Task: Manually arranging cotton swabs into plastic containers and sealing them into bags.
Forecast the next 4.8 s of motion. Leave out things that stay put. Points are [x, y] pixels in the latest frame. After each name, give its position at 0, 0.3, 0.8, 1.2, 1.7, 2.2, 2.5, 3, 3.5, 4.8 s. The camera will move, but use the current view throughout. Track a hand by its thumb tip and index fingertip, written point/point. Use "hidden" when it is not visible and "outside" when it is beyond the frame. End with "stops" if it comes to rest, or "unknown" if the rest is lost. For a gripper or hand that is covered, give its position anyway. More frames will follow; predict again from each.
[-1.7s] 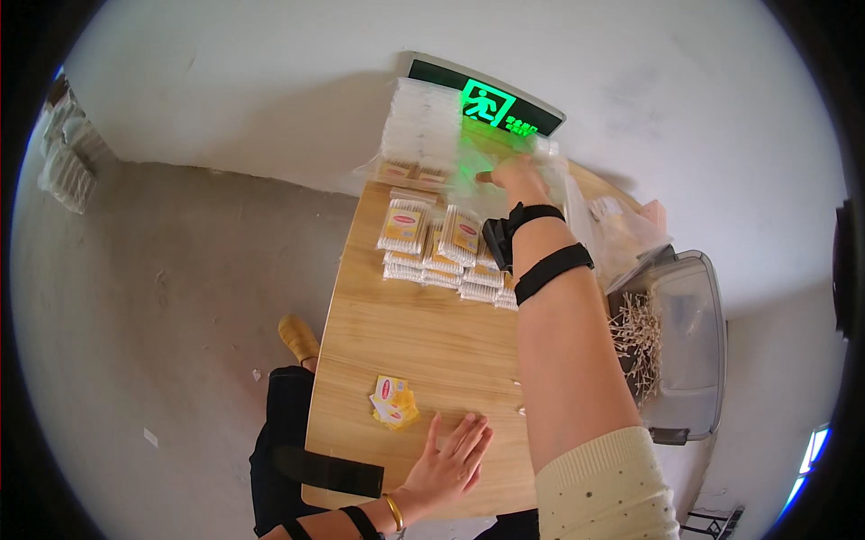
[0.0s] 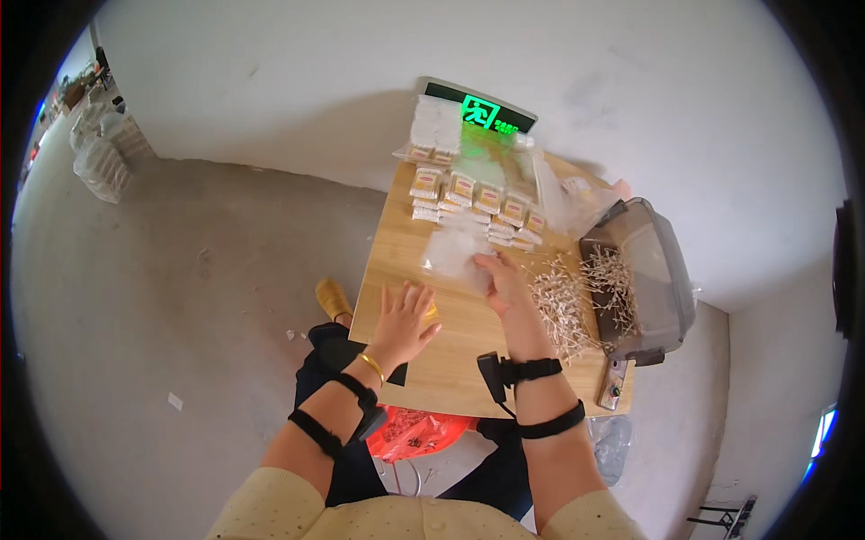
stack of small clear plastic bags: [456, 254] [426, 262] [414, 260] [423, 262] stops
single small clear plastic bag: hidden hidden hidden [441, 252] [428, 352] [471, 441] [494, 469] [452, 473] [410, 459] [329, 379]
left hand: [435, 326]/[428, 288] [423, 346]/[419, 309] [404, 357]/[399, 330] [404, 342]/[397, 316] [426, 362]/[414, 309] [458, 419]/[446, 410] [467, 459]/[447, 435] [437, 453]/[436, 456] [415, 458]/[429, 393] [333, 386]/[335, 357]
right hand: [473, 256]/[474, 244] [441, 261]/[459, 252] [433, 270]/[431, 253] [452, 244]/[455, 239] [463, 346]/[455, 348] [483, 433]/[476, 430] [483, 449]/[489, 447] [437, 459]/[451, 459] [416, 431]/[421, 432] [374, 374]/[380, 376]

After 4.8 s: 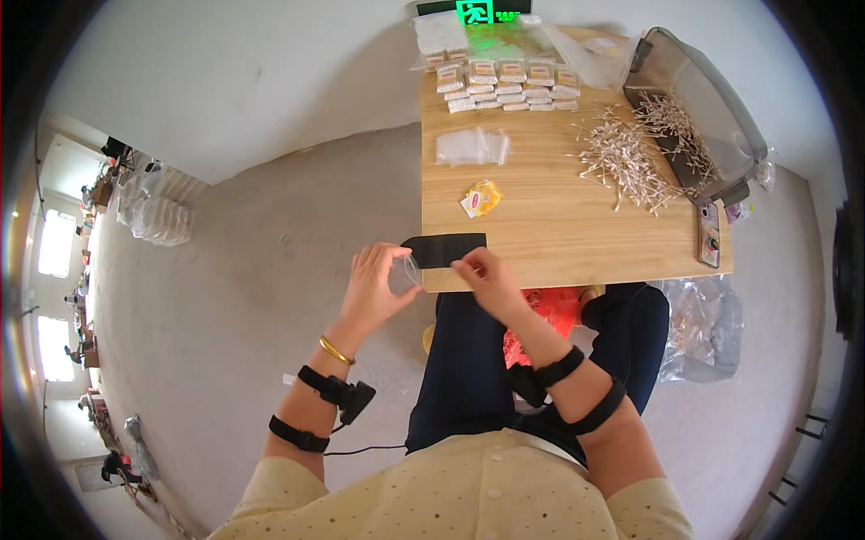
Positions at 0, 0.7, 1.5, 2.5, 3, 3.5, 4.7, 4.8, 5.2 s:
single small clear plastic bag: [404, 274] [400, 250] [415, 253] stops
wooden cotton swab: hidden hidden hidden [596, 198] [577, 215] [555, 233] stops
left hand: [414, 287]/[408, 253] [405, 272]/[407, 238] [495, 257]/[488, 210] [539, 248]/[535, 215] [544, 253]/[541, 216] [545, 255]/[546, 216] stops
right hand: [454, 264]/[462, 268] [499, 261]/[505, 264] [495, 266]/[501, 267] [597, 201]/[599, 194] [564, 219]/[569, 214] [598, 182]/[604, 182] [568, 184]/[572, 181] [569, 196]/[572, 193] [573, 199]/[572, 193]

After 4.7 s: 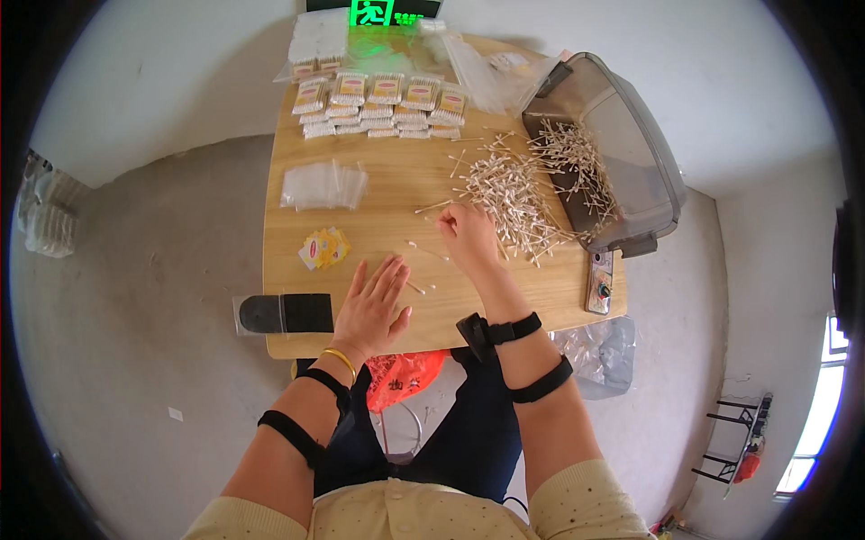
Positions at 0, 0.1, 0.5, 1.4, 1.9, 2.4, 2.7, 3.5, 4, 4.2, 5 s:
wooden cotton swab: hidden hidden hidden [444, 258] [444, 258] [444, 258] [445, 257] [426, 262] [426, 262] [426, 262] hidden
right hand: [437, 224]/[441, 221] [436, 238]/[441, 235] [441, 244]/[440, 238] [445, 225]/[445, 226] [468, 225]/[469, 227] [458, 247]/[460, 245] [446, 255]/[450, 253] [436, 250]/[439, 248] [473, 237]/[481, 232] [488, 242]/[499, 241] [423, 252]/[425, 249]

